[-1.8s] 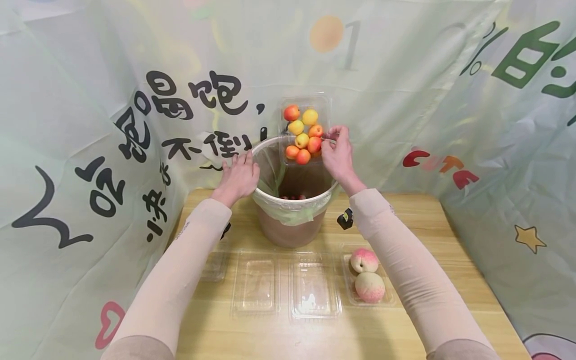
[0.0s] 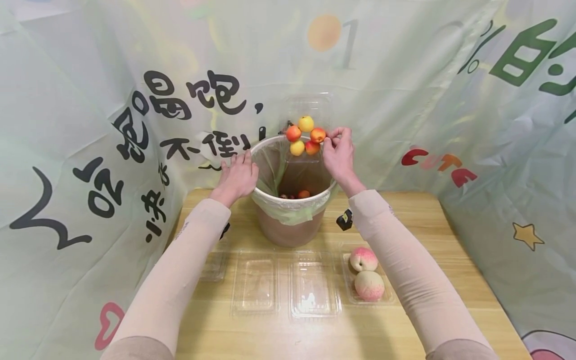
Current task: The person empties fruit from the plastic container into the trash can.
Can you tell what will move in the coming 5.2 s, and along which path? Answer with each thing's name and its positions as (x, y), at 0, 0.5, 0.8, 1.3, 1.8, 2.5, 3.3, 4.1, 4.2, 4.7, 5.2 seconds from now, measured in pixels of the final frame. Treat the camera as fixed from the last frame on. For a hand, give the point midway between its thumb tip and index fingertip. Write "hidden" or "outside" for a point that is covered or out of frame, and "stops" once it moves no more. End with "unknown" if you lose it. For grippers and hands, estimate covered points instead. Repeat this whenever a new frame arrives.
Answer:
clear plastic container: (308, 127) (308, 128) (307, 128) (307, 127) (306, 129) (305, 130) (308, 130) (331, 123) (337, 123) (359, 127) (361, 148)
bunch of small red and yellow fruits: (305, 136) (304, 137) (303, 138) (302, 160) (291, 193) stops
right hand: (334, 137) (333, 138) (332, 137) (334, 137) (333, 137) (330, 138) (333, 137) (358, 131) (364, 131) (384, 140) (393, 158)

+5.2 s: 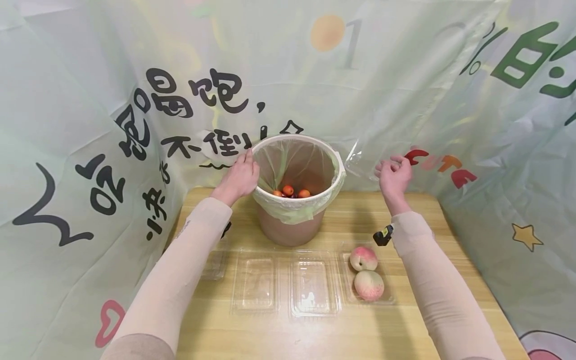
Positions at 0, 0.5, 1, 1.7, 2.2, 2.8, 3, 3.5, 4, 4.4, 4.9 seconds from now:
clear plastic container: (363, 148) (355, 175) (349, 202) (346, 217) stops
right hand: (394, 158) (387, 181) (377, 204) (371, 215) (375, 210) (389, 232) (392, 243) (388, 260) (381, 270) stops

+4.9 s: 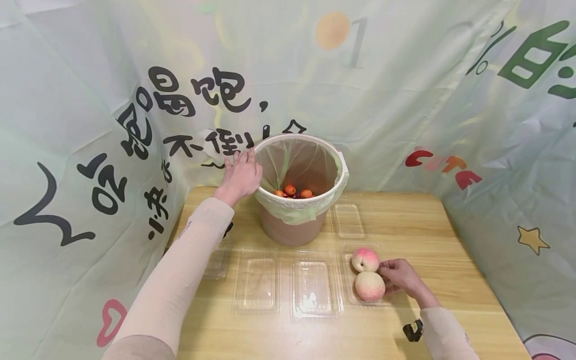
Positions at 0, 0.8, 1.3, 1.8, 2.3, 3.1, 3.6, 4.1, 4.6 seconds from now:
clear plastic container: (368, 277) (372, 272) (379, 254) (385, 232) (386, 213) (378, 187) (376, 177) (353, 156) (328, 143)
pink and cream peach: (364, 261) (369, 256) (378, 239) (384, 217) (384, 199) (376, 172) (374, 162) (353, 141) (332, 129)
pink and cream peach: (369, 287) (373, 281) (379, 263) (385, 239) (387, 221) (379, 195) (376, 185) (352, 163) (327, 151)
right hand: (384, 273) (390, 269) (396, 253) (401, 230) (400, 214) (395, 186) (392, 175) (368, 155) (347, 146)

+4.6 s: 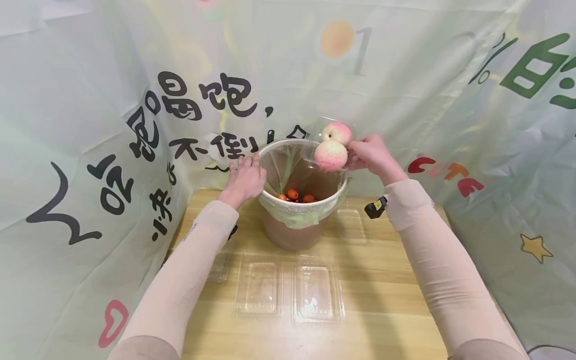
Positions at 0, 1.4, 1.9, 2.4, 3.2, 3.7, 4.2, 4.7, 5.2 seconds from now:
clear plastic container: (332, 148) (314, 152) (312, 154) (309, 158) (311, 158) (313, 145) (313, 142) (316, 142) (349, 137)
pink and cream peach: (337, 134) (317, 139) (315, 141) (303, 152) (303, 153) (283, 196) stops
pink and cream peach: (331, 156) (312, 166) (312, 169) (311, 175) (312, 173) (309, 195) stops
right hand: (351, 151) (336, 154) (333, 150) (333, 150) (334, 145) (338, 137) (337, 136) (340, 136) (363, 140)

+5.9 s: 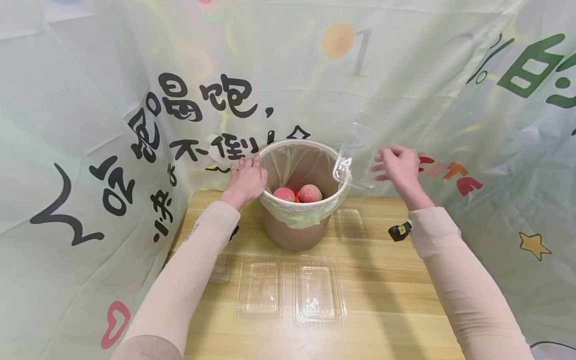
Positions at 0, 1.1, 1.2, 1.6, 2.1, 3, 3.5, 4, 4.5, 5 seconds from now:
clear plastic container: (363, 157) (376, 192) (376, 194) (374, 209) (373, 233) (366, 261) (362, 279) (360, 284) stops
right hand: (386, 150) (394, 191) (394, 192) (392, 208) (390, 230) (384, 260) (380, 274) (381, 280) stops

